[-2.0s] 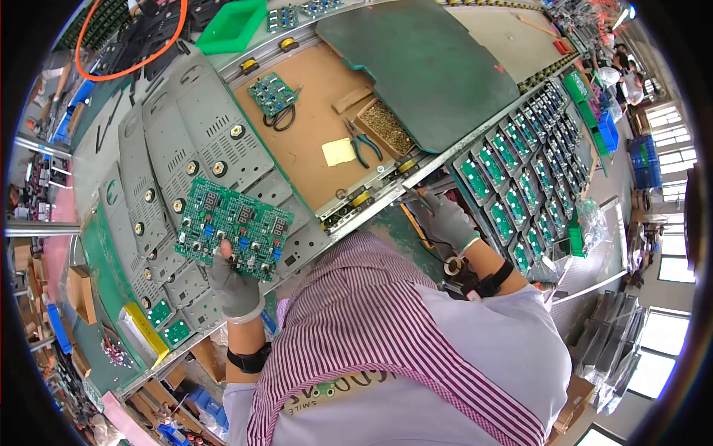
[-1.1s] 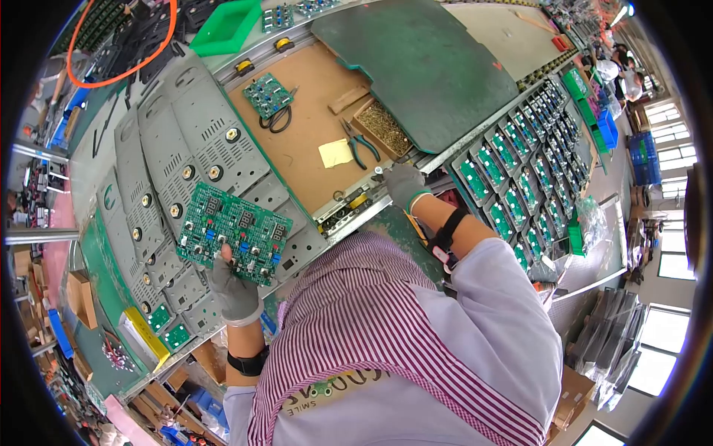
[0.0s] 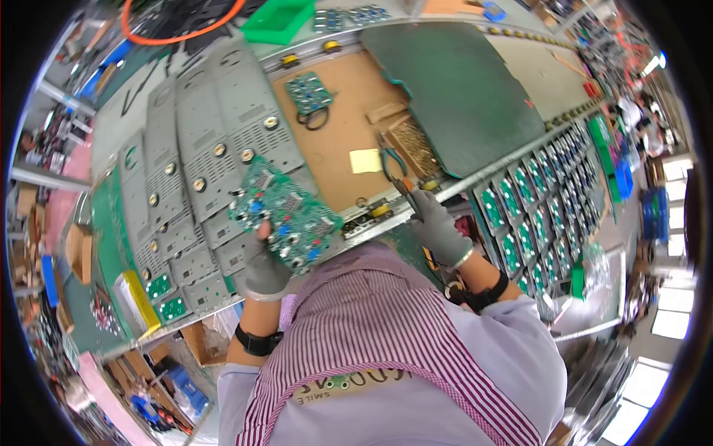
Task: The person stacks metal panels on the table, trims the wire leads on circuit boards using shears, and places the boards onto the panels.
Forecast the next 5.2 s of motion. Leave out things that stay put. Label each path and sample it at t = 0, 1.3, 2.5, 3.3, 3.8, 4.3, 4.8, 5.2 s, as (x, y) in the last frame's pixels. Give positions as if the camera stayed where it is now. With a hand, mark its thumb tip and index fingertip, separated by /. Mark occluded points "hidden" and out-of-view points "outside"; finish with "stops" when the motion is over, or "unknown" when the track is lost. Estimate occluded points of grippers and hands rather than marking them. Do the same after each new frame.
dark-handled shears: (408, 196) (331, 184) (333, 185) (437, 180) (433, 212) (361, 172) stops
green circuit board panel: (285, 214) (254, 220) (256, 224) (257, 227) (269, 216) (238, 233) (217, 295) (218, 374)
left hand: (264, 223)/(279, 199) (251, 236)/(248, 209) (262, 242)/(259, 222) (263, 246)/(249, 223) (262, 231)/(267, 213) (235, 248)/(232, 229) (218, 305)/(214, 290) (216, 386)/(211, 369)
right hand: (418, 220)/(413, 192) (346, 201)/(323, 182) (334, 202)/(316, 188) (444, 200)/(434, 176) (445, 224)/(443, 199) (402, 194)/(403, 175) (394, 175)/(384, 163) (182, 327)/(167, 323)

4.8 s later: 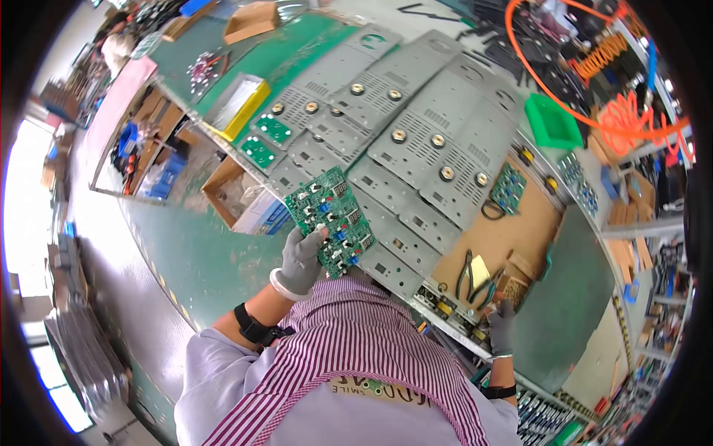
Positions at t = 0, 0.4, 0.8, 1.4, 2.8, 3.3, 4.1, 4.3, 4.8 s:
green circuit board panel: (330, 221) (229, 239) (180, 229) (235, 187) (309, 247) (317, 241) (328, 266) (330, 266) (345, 240)
left hand: (322, 229)/(330, 214) (216, 242)/(229, 227) (170, 231)/(184, 221) (187, 171)/(236, 169) (299, 224)/(327, 242) (316, 219)/(327, 219) (362, 112)/(372, 104) (360, 114)/(375, 105) (352, 193)/(368, 199)
right hand: (487, 311)/(492, 297) (282, 203)/(276, 183) (175, 168)/(174, 156) (254, 168)/(276, 158) (313, 255)/(331, 227) (318, 238)/(347, 231) (343, 252)/(370, 252) (346, 252)/(373, 252) (350, 232)/(385, 226)

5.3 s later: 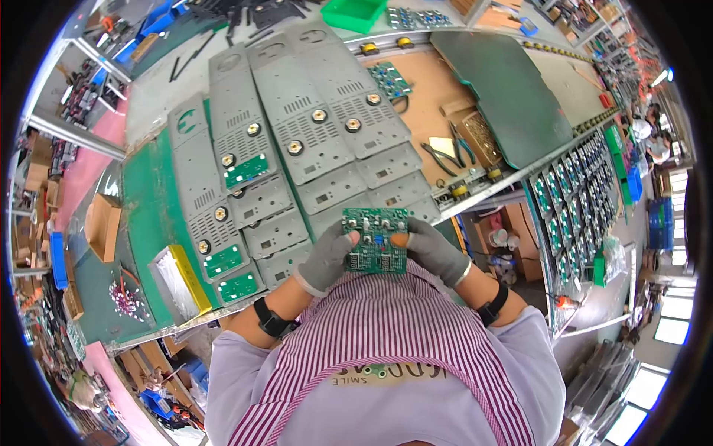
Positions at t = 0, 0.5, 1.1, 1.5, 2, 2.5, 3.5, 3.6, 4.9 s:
green circuit board panel: (375, 240) (396, 260) (419, 267) (407, 267) (423, 238) (414, 245) (268, 229) (275, 232) (277, 234)
small green circuit board: hidden hidden hidden hidden (283, 230) (261, 197) (256, 203) stops
left hand: (358, 231)/(372, 224) (386, 249)/(392, 239) (403, 257)/(412, 258) (398, 265)/(411, 253) (279, 221)/(282, 215) (265, 208)/(259, 193) (265, 248)/(263, 240) (268, 249)/(268, 243) (406, 258)/(397, 245)
right hand: (395, 238)/(380, 227) (406, 259)/(400, 246) (431, 268)/(409, 261) (412, 264)/(392, 256) (427, 226)/(415, 219) (418, 229)/(412, 224) (368, 241)/(359, 234) (370, 244)/(361, 238) (405, 85)/(413, 78)

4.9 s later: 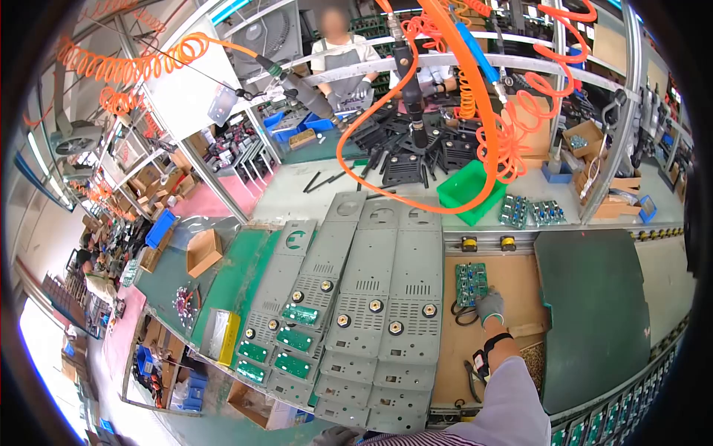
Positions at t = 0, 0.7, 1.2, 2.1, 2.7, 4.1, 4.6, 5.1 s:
dark-handled shears: (472, 378) (472, 378) (472, 378) (471, 375) (375, 398) (332, 386) (324, 377) (335, 376)
green circuit board panel: (471, 283) (495, 285) (366, 397) (308, 397) (277, 380) (279, 381) (300, 387) (299, 395)
left hand: (357, 444)/(361, 431) outside/(359, 435) (348, 423)/(382, 394) (294, 406)/(306, 387) (257, 396)/(275, 371) (264, 401)/(286, 379) (287, 405)/(311, 387) (283, 416)/(305, 390)
right hand: (479, 297)/(493, 290) (499, 292)/(504, 289) (397, 417)/(395, 401) (466, 390)/(479, 377) (378, 426)/(378, 403) (346, 416)/(331, 396) (342, 408)/(322, 387) (347, 412)/(337, 389)

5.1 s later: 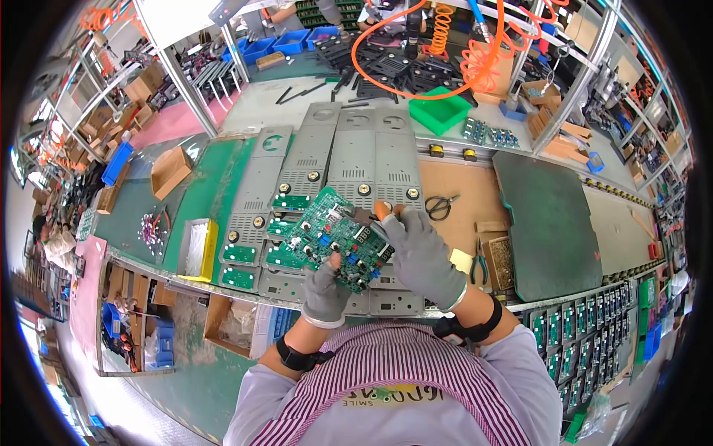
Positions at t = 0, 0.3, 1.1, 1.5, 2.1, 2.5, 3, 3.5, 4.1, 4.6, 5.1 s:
dark-handled shears: (371, 216) (320, 311) (479, 333) (481, 325) (459, 245) stops
green circuit board panel: (341, 240) (347, 235) (356, 247) (352, 249) (354, 264) (401, 281) (407, 272) (410, 303) (401, 306) (404, 306) (431, 297)
left hand: (338, 255)/(348, 230) (344, 249)/(352, 236) (346, 252)/(354, 240) (344, 252)/(352, 241) (350, 272)/(352, 253) (400, 284)/(398, 270) (377, 261)/(395, 262) (383, 280)/(392, 287) (394, 291)/(392, 290) (386, 294)/(397, 298) (306, 273)/(324, 270)
right hand: (394, 245)/(387, 215) (374, 298)/(347, 280) (484, 341)/(487, 330) (490, 337)/(496, 324) (466, 256)/(471, 239) (405, 276)/(396, 236) (432, 260)/(432, 246) (408, 303)/(407, 268) (394, 306)/(401, 286) (403, 313)/(395, 286) (430, 274)/(429, 270)

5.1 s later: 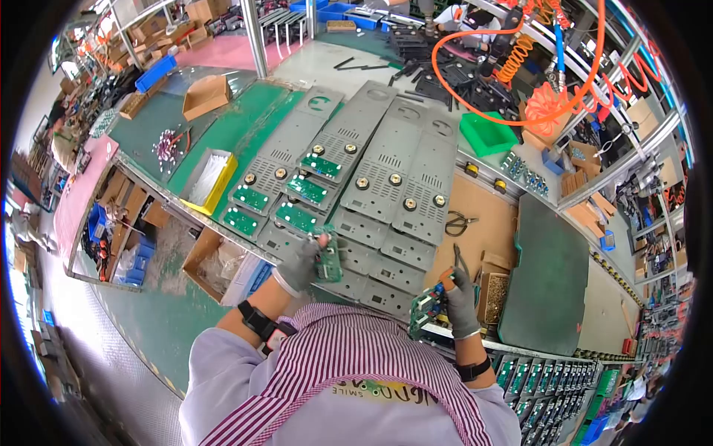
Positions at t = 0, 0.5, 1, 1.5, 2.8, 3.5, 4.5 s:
green circuit board panel: (431, 306) (369, 337) (355, 343) (309, 307) (381, 333) (425, 365) (429, 356)
small green circuit board: (329, 258) (286, 243) (290, 250) (291, 239) (291, 239) (291, 239) hidden
small green circuit board: hidden hidden hidden hidden hidden (391, 334) (383, 205)
left hand: (320, 239)/(337, 242) (287, 255)/(291, 235) (291, 266)/(297, 243) (309, 281)/(320, 276) (391, 314)/(395, 324) (401, 313)/(404, 341) (379, 223)/(387, 206)
right hand: (439, 283)/(438, 279) (387, 313)/(390, 312) (372, 315)/(375, 317) (302, 282)/(316, 269) (384, 330)/(391, 320) (440, 360)/(419, 351) (442, 353)/(443, 343)

